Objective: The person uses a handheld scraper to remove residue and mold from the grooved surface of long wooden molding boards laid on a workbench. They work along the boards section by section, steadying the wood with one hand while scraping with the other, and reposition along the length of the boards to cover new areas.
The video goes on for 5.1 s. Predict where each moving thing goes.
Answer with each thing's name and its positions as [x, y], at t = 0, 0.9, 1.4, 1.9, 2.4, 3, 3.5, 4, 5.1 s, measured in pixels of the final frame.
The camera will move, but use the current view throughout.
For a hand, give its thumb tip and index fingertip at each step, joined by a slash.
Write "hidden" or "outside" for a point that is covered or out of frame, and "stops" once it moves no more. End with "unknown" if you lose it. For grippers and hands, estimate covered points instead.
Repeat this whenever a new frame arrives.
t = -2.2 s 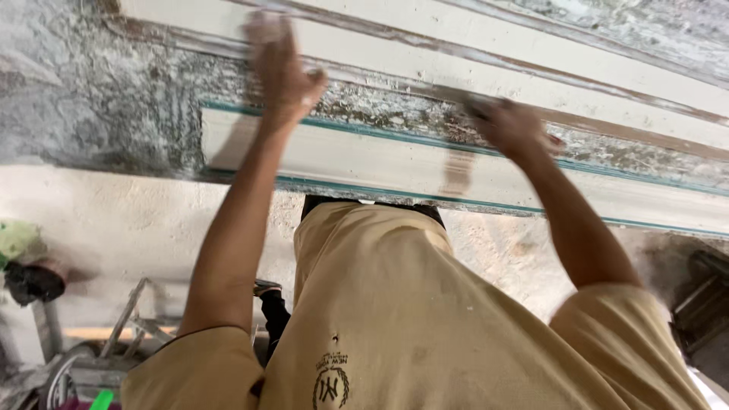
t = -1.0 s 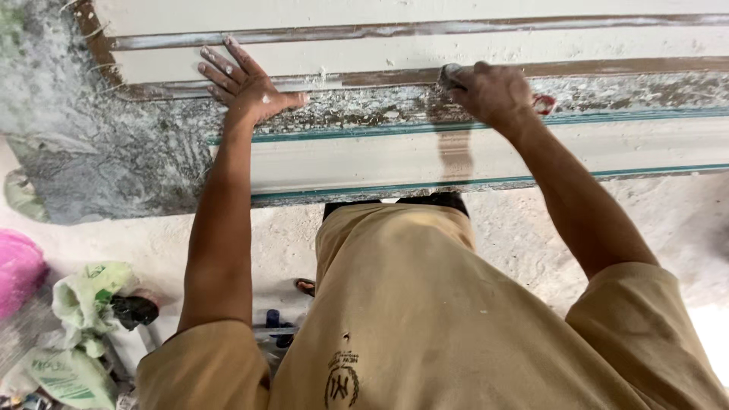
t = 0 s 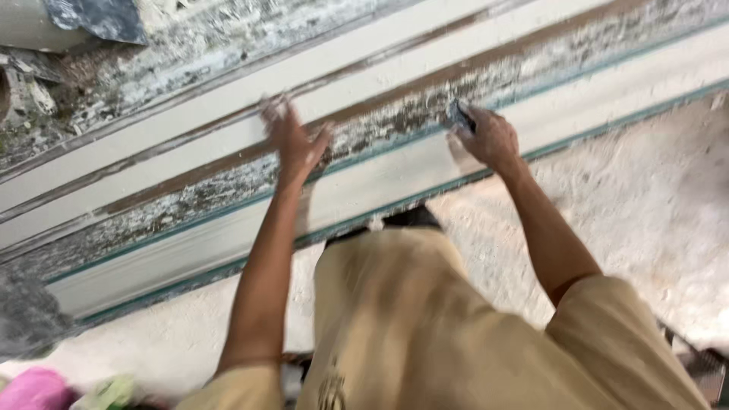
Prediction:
metal scraper with red handle: [469, 123] outside outside outside outside outside outside outside outside
left hand: [331, 124]/[280, 91] [457, 26]/[390, 18] [453, 37]/[387, 13] [448, 19]/outside [391, 41]/[337, 39] [398, 50]/[337, 40] [399, 51]/[334, 47] outside/[362, 15] outside/[371, 8]
right hand: [454, 130]/[466, 113] outside outside outside outside outside outside outside outside

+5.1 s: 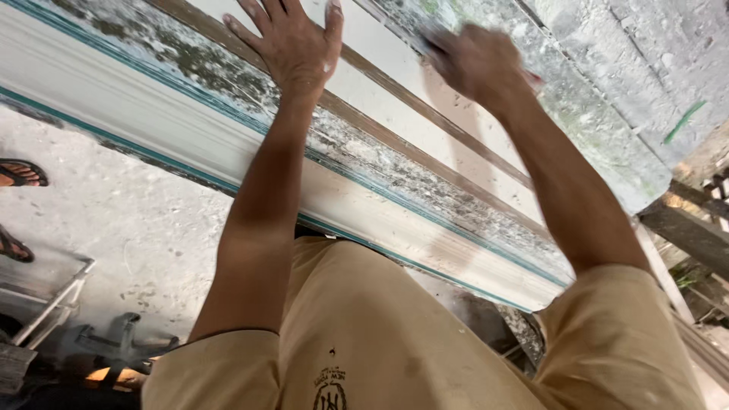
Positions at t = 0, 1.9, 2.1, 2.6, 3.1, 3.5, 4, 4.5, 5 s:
metal scraper with red handle: [461, 54] [414, 13] [422, 29] [431, 31] [350, 5] [570, 192] [523, 166] [500, 122] [451, 55]
left hand: [335, 4]/outside [332, 12]/outside [334, 9]/outside [335, 20]/outside [315, 29]/outside [301, 24]/outside [290, 15]/outside [305, 13]/outside [318, 13]/outside
right hand: [436, 60]/[439, 43] [363, 2]/outside [385, 26]/[394, 13] [389, 26]/[399, 8] [348, 8]/outside [562, 180]/[564, 180] [504, 155]/[513, 138] [468, 114]/[476, 100] [411, 55]/[419, 40]

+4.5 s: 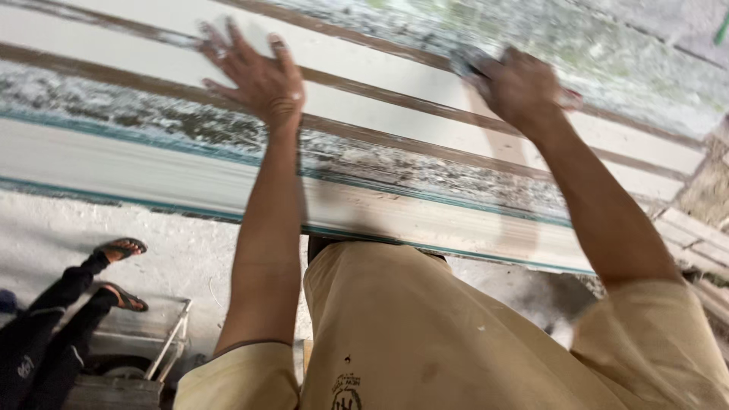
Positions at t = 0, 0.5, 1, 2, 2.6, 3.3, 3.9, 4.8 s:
metal scraper with red handle: [499, 74] [422, 24] [355, 41] [497, 187] [561, 240] [586, 242] [526, 215] [438, 151]
left hand: [273, 37]/[226, 20] [282, 33]/[235, 14] [283, 40]/[230, 20] [250, 45]/[200, 27] [254, 34]/[187, 16] [391, 117]/[333, 63] [379, 110]/[336, 59] [326, 75]/[270, 35]
right hand: [461, 77]/[466, 60] [381, 39]/[387, 21] [333, 39]/[331, 17] [493, 187]/[501, 172] [574, 222]/[593, 213] [598, 238]/[587, 234] [530, 213]/[535, 200] [427, 157]/[422, 137]

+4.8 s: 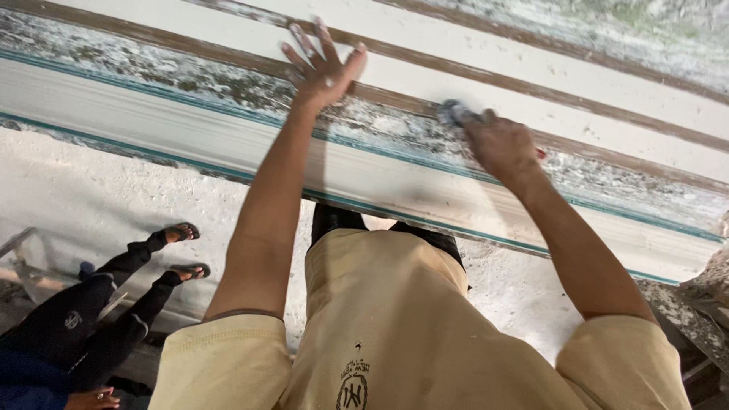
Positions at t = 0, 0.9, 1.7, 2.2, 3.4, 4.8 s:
metal scraper with red handle: [478, 126] [331, 24] [242, 1] outside outside outside
left hand: [364, 47]/[315, 15] [195, 9]/outside [199, 17]/outside outside [107, 8]/outside outside
right hand: [465, 132]/[462, 113] [302, 36]/[314, 28] [221, 12]/[234, 6] outside outside outside

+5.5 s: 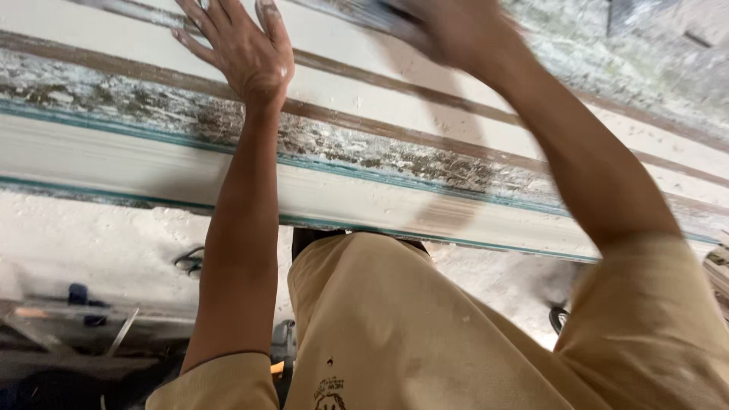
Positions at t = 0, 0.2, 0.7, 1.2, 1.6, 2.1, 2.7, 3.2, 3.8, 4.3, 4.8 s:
metal scraper with red handle: [555, 82] [558, 88] [537, 85] [512, 69] [435, 28] outside outside outside outside outside [546, 86]
left hand: [265, 4]/outside [268, 1]/outside [266, 3]/outside [269, 4]/outside [267, 2]/outside [288, 14]/outside outside outside outside outside outside

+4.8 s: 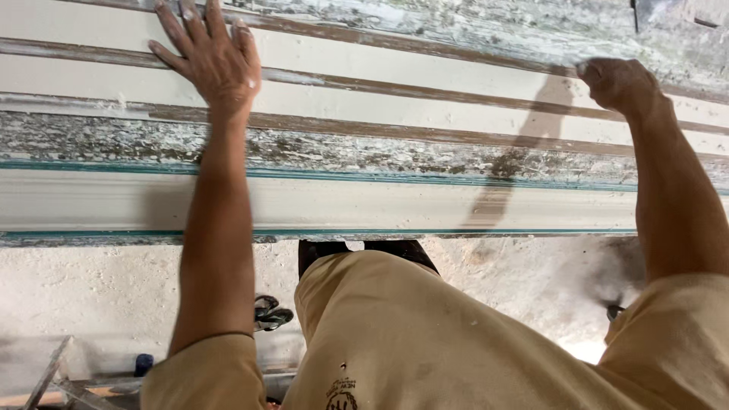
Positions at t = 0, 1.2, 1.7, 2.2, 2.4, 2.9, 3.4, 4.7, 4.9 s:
metal scraper with red handle: [599, 76] [351, 17] [380, 25] [405, 31] [414, 34] [509, 78] [500, 90] [492, 105] [392, 83]
left hand: [237, 22]/outside [231, 46]/[183, 17] [214, 37]/[170, 11] [192, 46]/[147, 26] [174, 104]/[135, 113] [148, 99]/[125, 126] [138, 99]/[148, 121] [228, 44]/[152, 31] [222, 38]/[166, 29]
right hand: [577, 71]/[570, 73] [310, 32]/[301, 5] unknown

